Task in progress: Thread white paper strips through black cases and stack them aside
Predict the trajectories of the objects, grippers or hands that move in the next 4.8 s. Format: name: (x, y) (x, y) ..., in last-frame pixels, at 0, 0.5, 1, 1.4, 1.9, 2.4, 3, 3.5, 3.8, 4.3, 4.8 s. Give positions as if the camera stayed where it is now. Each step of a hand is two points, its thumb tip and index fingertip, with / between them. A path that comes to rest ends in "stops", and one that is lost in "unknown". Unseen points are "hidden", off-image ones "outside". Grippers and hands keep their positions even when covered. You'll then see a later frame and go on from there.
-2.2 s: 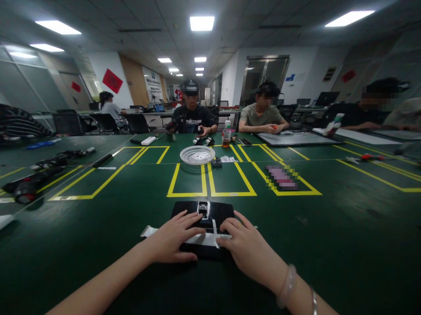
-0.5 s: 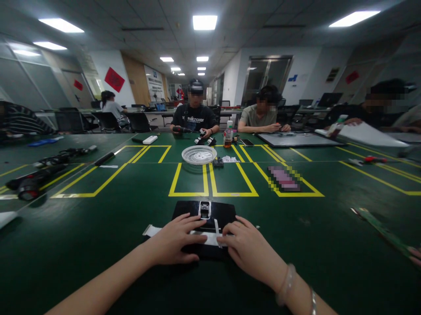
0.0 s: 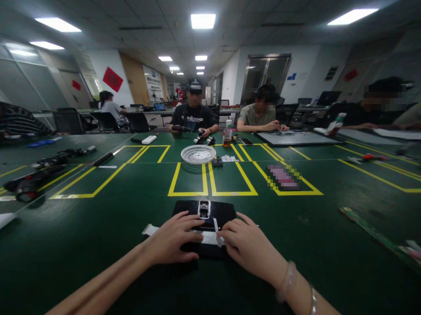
black case with metal bracket: (204, 228) (204, 228) (204, 228) (204, 228) (204, 228) (204, 228) (204, 228) (204, 228) (204, 228) (204, 230) (189, 217)
white paper strip with cross tab: (203, 237) (204, 233) (204, 232) (204, 230) (204, 232) (204, 238) (203, 236) (204, 237) (204, 237) (204, 237) (189, 223)
left hand: (195, 257)/(205, 241) (193, 236)/(198, 233) (191, 225)/(196, 224) (192, 233)/(196, 229) (192, 231)/(196, 231) (192, 242)/(198, 236) (190, 241)/(191, 241) (200, 260)/(207, 228) (199, 263)/(209, 229) (199, 259)/(209, 226) (184, 239)/(192, 212)
right hand: (227, 242)/(218, 239) (230, 241)/(215, 230) (228, 233)/(216, 223) (226, 233)/(219, 232) (226, 234)/(220, 234) (227, 244)/(221, 247) (226, 245)/(222, 247) (226, 244)/(223, 247) (224, 244)/(224, 247) (230, 229)/(222, 224) (231, 228)/(222, 222)

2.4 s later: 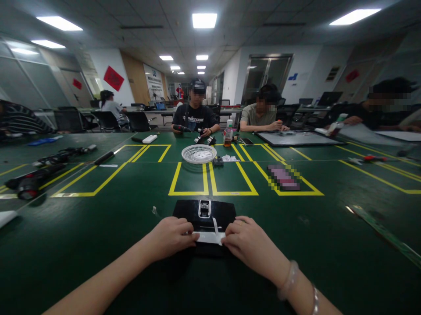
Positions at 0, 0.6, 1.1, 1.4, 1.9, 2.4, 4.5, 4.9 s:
black case with metal bracket: (205, 228) (205, 228) (205, 228) (205, 228) (205, 229) (189, 216) (45, 212) (48, 212)
white paper strip with cross tab: (205, 237) (204, 235) (205, 236) (204, 236) (205, 237) (190, 222) (68, 209) (77, 208)
left hand: (193, 241)/(198, 235) (191, 240)/(191, 240) (201, 259)/(208, 227) (200, 262)/(210, 228) (200, 258)/(209, 225) (185, 238)/(193, 211) (83, 204)/(68, 210) (89, 201)/(76, 206)
right hand: (227, 243)/(222, 246) (226, 244)/(222, 246) (226, 243)/(223, 246) (225, 244)/(224, 246) (230, 229)/(222, 223) (232, 227)/(223, 222) (230, 232)/(221, 230) (229, 233)/(221, 230)

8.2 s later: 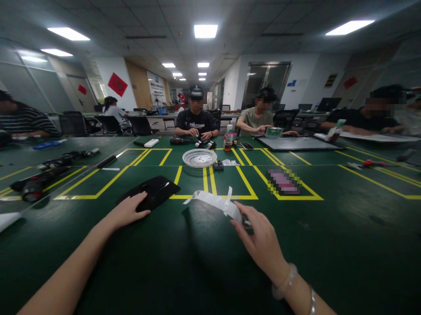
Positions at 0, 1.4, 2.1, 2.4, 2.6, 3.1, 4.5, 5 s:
black case with metal bracket: (146, 195) (200, 233) (196, 230) stops
white paper strip with cross tab: (214, 200) (208, 213) (195, 233) (195, 232) (194, 236) (195, 237) stops
left hand: (148, 211)/(146, 194) (186, 260)/(196, 219) (151, 206)/(157, 217) (151, 227)/(157, 221) (149, 231)/(152, 228) (155, 230)/(153, 224) (194, 263)/(204, 229) (192, 259)/(202, 237)
right hand: (234, 221)/(233, 204) (239, 227)/(236, 211) (229, 236)/(217, 228) (231, 238)/(216, 234) (231, 240)/(214, 237) (227, 244)/(217, 242) (225, 238)/(215, 231) (227, 235)/(217, 228)

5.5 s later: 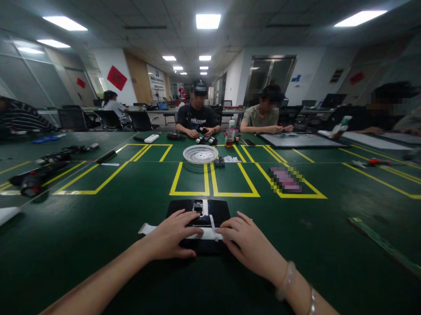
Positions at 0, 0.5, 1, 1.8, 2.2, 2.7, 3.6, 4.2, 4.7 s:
black case with metal bracket: (197, 227) (197, 227) (195, 224) (118, 190) hidden hidden (42, 218) (42, 218) (53, 216)
white paper strip with cross tab: (199, 233) (199, 233) (197, 230) (122, 196) hidden hidden (200, 232) (195, 221) (193, 222)
left hand: (192, 257)/(204, 233) (193, 257)/(200, 233) (190, 250)/(196, 230) (129, 199)/(125, 195) unknown
right hand: (227, 239)/(215, 233) (227, 238)/(215, 232) (230, 233)/(217, 224) (232, 234)/(219, 225) (231, 236)/(217, 226) (230, 236)/(217, 227) (221, 248)/(214, 225) (225, 240)/(221, 226) (225, 243)/(220, 228)

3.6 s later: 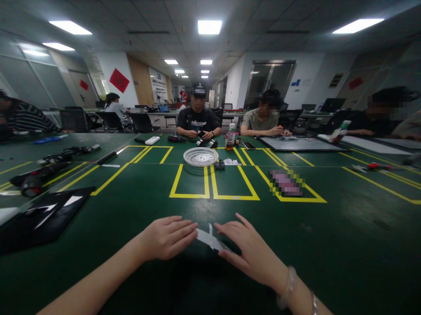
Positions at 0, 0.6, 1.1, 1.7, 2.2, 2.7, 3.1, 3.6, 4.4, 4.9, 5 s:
black case with metal bracket: (43, 219) (43, 219) (53, 217) (61, 215) (178, 217) (202, 243) (195, 239) stops
white paper strip with cross tab: (199, 234) (194, 224) (192, 225) (194, 223) (212, 209) (209, 221) (191, 239) (194, 251) (195, 250) (195, 246) (195, 246)
left hand: (188, 241)/(198, 235) (126, 186)/(115, 171) unknown
right hand: (219, 252)/(213, 228) (224, 244)/(220, 229) (224, 246)/(219, 231) (224, 243)/(219, 227) (234, 228)/(235, 213) (241, 228)/(240, 213) (227, 252)/(218, 233) (233, 261)/(226, 248) (219, 259)/(213, 257) (221, 251)/(213, 246) (222, 250)/(213, 246)

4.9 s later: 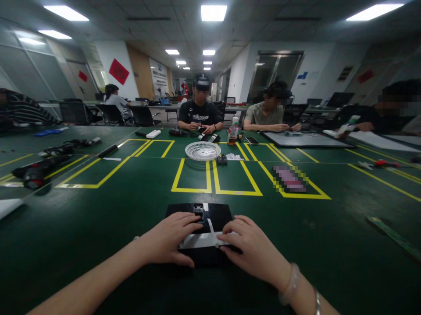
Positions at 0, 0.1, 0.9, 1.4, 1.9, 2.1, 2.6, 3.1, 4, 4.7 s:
black case with metal bracket: (198, 234) (198, 234) (198, 234) (198, 234) (198, 234) (198, 234) (198, 233) (180, 205) hidden (52, 210)
white paper strip with cross tab: (197, 241) (197, 241) (198, 246) (198, 246) (198, 246) (198, 246) (199, 245) (178, 214) hidden (79, 201)
left hand: (193, 268)/(205, 227) (193, 269)/(205, 227) (192, 274)/(210, 243) (192, 272)/(209, 240) (193, 272)/(212, 248) (193, 272)/(212, 247) (194, 271)/(211, 246) (180, 228)/(189, 210) unknown
right hand: (224, 246)/(215, 241) (224, 245)/(216, 240) (224, 253)/(216, 251) (223, 252)/(216, 252) (227, 251)/(220, 252) (225, 257)/(223, 254) (229, 241)/(224, 243) (232, 233)/(224, 233) (232, 235)/(224, 235) (231, 237)/(223, 239)

